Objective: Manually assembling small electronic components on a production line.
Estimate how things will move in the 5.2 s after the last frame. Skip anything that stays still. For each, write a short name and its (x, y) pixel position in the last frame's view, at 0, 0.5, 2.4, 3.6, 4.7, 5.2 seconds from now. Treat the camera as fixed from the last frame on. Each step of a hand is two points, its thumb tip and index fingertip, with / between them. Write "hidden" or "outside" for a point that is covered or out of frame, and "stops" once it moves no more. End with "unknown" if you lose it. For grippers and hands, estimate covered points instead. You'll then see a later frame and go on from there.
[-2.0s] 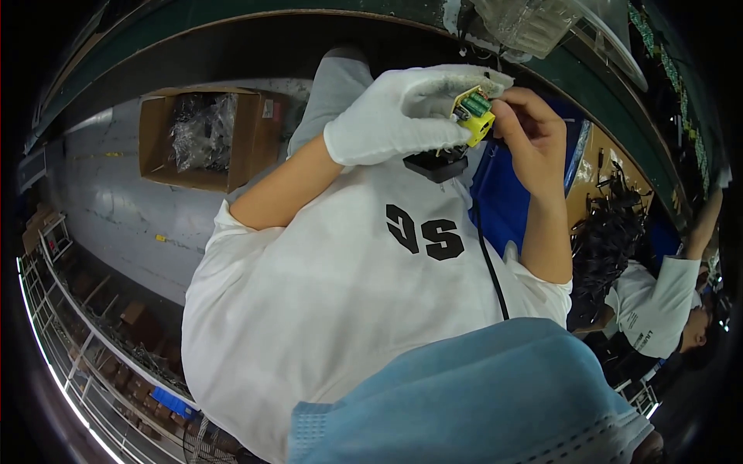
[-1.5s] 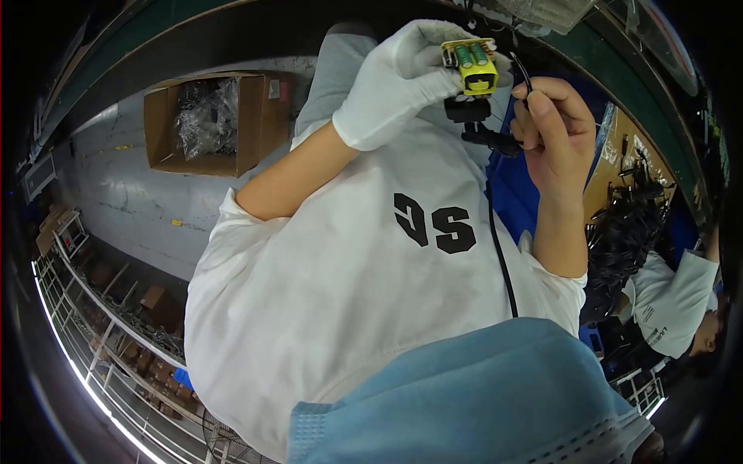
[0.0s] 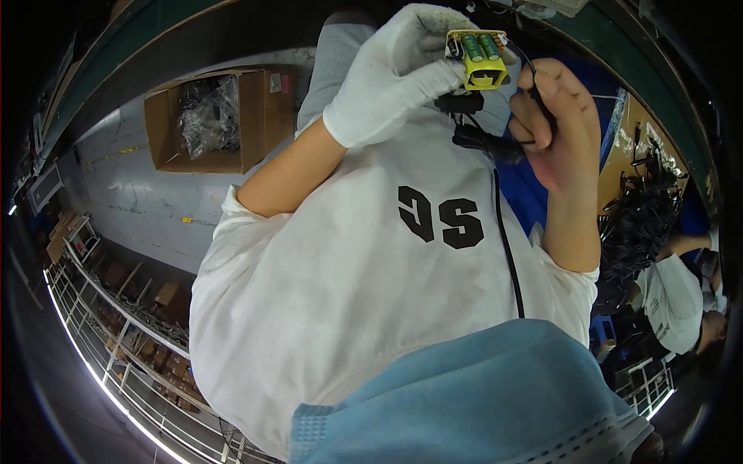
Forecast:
bundled black cable: (492, 144) (545, 106) hidden hidden hidden hidden
thin solder wire: (604, 97) hidden hidden (533, 87) (535, 87) (528, 78)
right hand: (534, 93)/(520, 79) (518, 78)/(526, 67) (562, 57)/(531, 39) (539, 42)/(544, 30) (549, 48)/(551, 37) (539, 39)/(541, 27)

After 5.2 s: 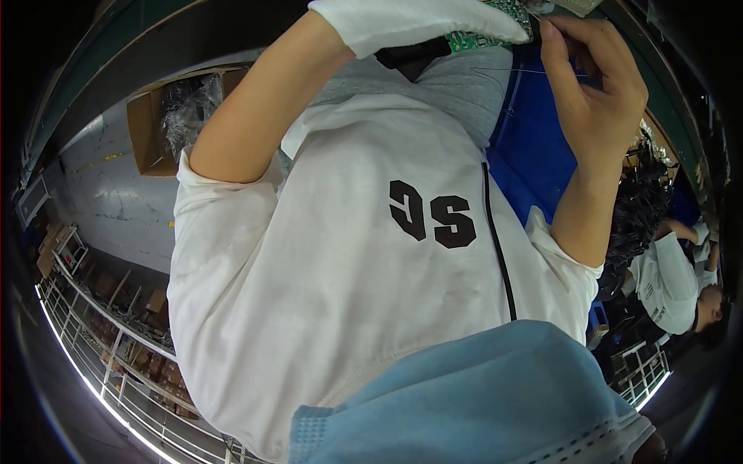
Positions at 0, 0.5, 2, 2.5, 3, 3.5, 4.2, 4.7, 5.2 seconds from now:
thin solder wire: (532, 72) (529, 74) (542, 105) hidden hidden hidden (638, 248) (638, 235) (645, 231)
right hand: (544, 34)/(546, 23) (538, 34)/(538, 22) (554, 69)/(543, 61) (474, 92)/(469, 110) (481, 86)/(473, 93) (478, 95)/(468, 97) (694, 261)/(695, 241) (708, 238)/(701, 233) (672, 163)/(672, 173)

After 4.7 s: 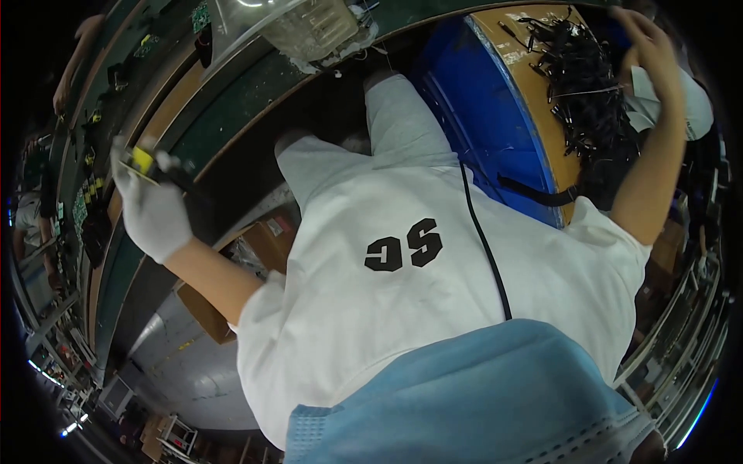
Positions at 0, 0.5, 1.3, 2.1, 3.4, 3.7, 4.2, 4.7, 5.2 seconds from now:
thin solder wire: (598, 90) (595, 81) (590, 64) (412, 128) (408, 146) (407, 147) (405, 148) (405, 146) (412, 129)
circuit board with black plug housing: (146, 165) (279, 188) (324, 145) (386, 114) (376, 112) (374, 111) (376, 114) (377, 108) (379, 122)
bundled black cable: hidden hidden (619, 12) (432, 125) (435, 135) (435, 138) (434, 136) (432, 137) (409, 138)
left hand: (132, 167)/(123, 138) (294, 172)/(275, 156) (327, 151)/(312, 124) (372, 134)/(344, 104) (367, 129)/(340, 101) (364, 129)/(338, 100) (360, 128)/(339, 102) (363, 128)/(339, 101) (357, 116)/(343, 93)
right hand: (623, 16)/(621, 23) (575, 15)/(585, 21) unknown

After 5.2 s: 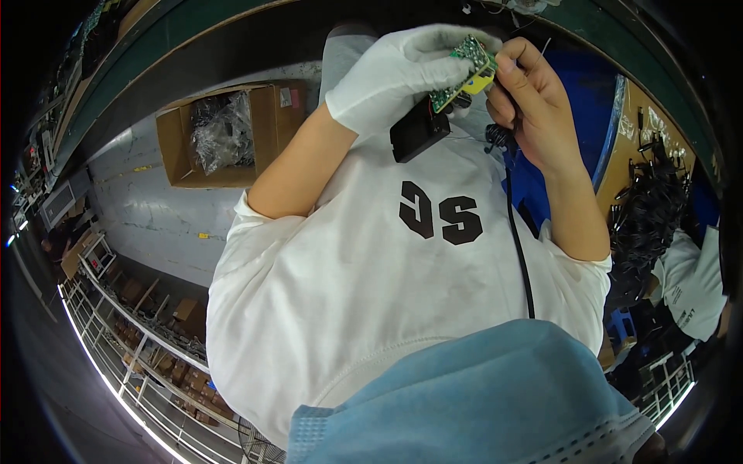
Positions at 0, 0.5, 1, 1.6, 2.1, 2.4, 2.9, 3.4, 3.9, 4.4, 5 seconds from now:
thin solder wire: (511, 132) (530, 123) (549, 115) (542, 105) (546, 96) (542, 84) (539, 79) (537, 80) (516, 141) hidden hidden
circuit board with black plug housing: (462, 77) (481, 43) (499, 30) (500, 26) (491, 28) (495, 28) (497, 26) (496, 28) (365, 3) hidden hidden
bundled black cable: (500, 137) hidden hidden (415, 90) (413, 88) (412, 84) (412, 81) (412, 82) hidden hidden hidden
left hand: (465, 69)/(463, 33) (487, 51)/(481, 31) (492, 58)/(482, 31) (509, 55)/(503, 44) (496, 61)/(494, 43) (499, 53)/(497, 42) (486, 70)/(502, 39) (493, 61)/(497, 36) (389, 18)/outside unknown
right hand: (503, 55)/(483, 61) (566, 46)/(539, 34) (546, 43)/(554, 36) (537, 32)/(543, 24) (544, 39)/(549, 30) (548, 36)/(549, 25) (547, 36)/(547, 30) (545, 37)/(545, 29) (520, 111)/(513, 110) (487, 108)/(475, 137) (486, 123)/(476, 129)

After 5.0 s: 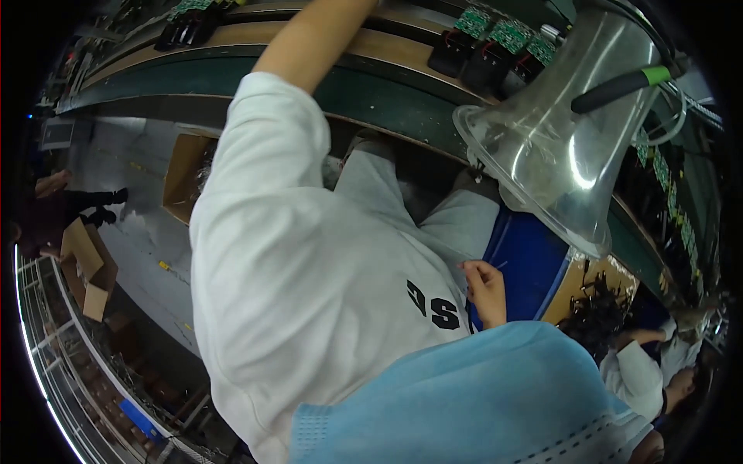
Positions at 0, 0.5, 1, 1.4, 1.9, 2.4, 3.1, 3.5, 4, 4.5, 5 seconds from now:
thin solder wire: hidden hidden (597, 309) (603, 315) (545, 291) (553, 278) (522, 282) hidden hidden hidden (522, 268)
circuit board with black plug housing: (466, 32) outside (342, 117) (392, 171) (440, 209) (482, 230) (485, 234) (481, 239) (474, 267) (479, 253) (493, 210)
bundled black cable: hidden hidden hidden (642, 297) (555, 277) (510, 265) (517, 269) (519, 268) (501, 256) hidden hidden
left hand: outside outside (364, 143)/(365, 97) (416, 199)/(417, 160) (450, 237)/(463, 196) (480, 265)/(486, 219) (477, 262)/(487, 226) (476, 268)/(488, 229) (484, 277)/(501, 233) (487, 258)/(495, 235) (505, 220)/(505, 202)
right hand: (469, 266)/(460, 269) (533, 272)/(530, 272) (619, 282)/(619, 293) (659, 295)/(660, 290) (577, 268)/(578, 253) (516, 259)/(520, 253) (515, 253)/(516, 248) (509, 252)/(513, 245) (511, 254)/(512, 249) (506, 241)/(505, 227) (533, 240)/(528, 229)

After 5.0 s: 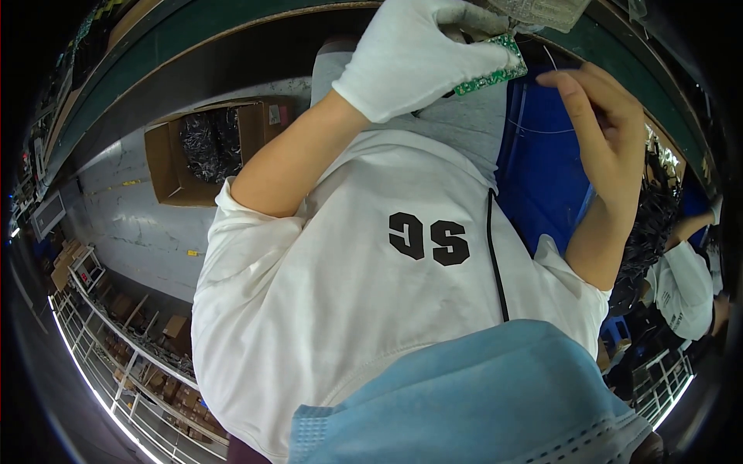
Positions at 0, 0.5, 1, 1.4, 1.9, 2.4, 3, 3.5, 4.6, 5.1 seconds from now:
thin solder wire: (555, 131) (546, 117) (538, 107) (542, 104) (542, 104) (535, 95) (523, 142) (516, 168) (513, 165) (527, 168)
circuit board with black plug housing: (492, 66) (498, 62) (499, 60) (488, 61) (489, 59) (489, 56) (459, 74) hidden hidden hidden
right hand: (562, 85)/(549, 72) (538, 62)/(539, 52) (526, 50)/(528, 40) (544, 60)/(537, 48) (545, 56)/(541, 42) (537, 48)/(533, 37) (576, 115)/(573, 106) (518, 88)/(488, 123) (492, 119)/(486, 123) (520, 112)/(509, 115)

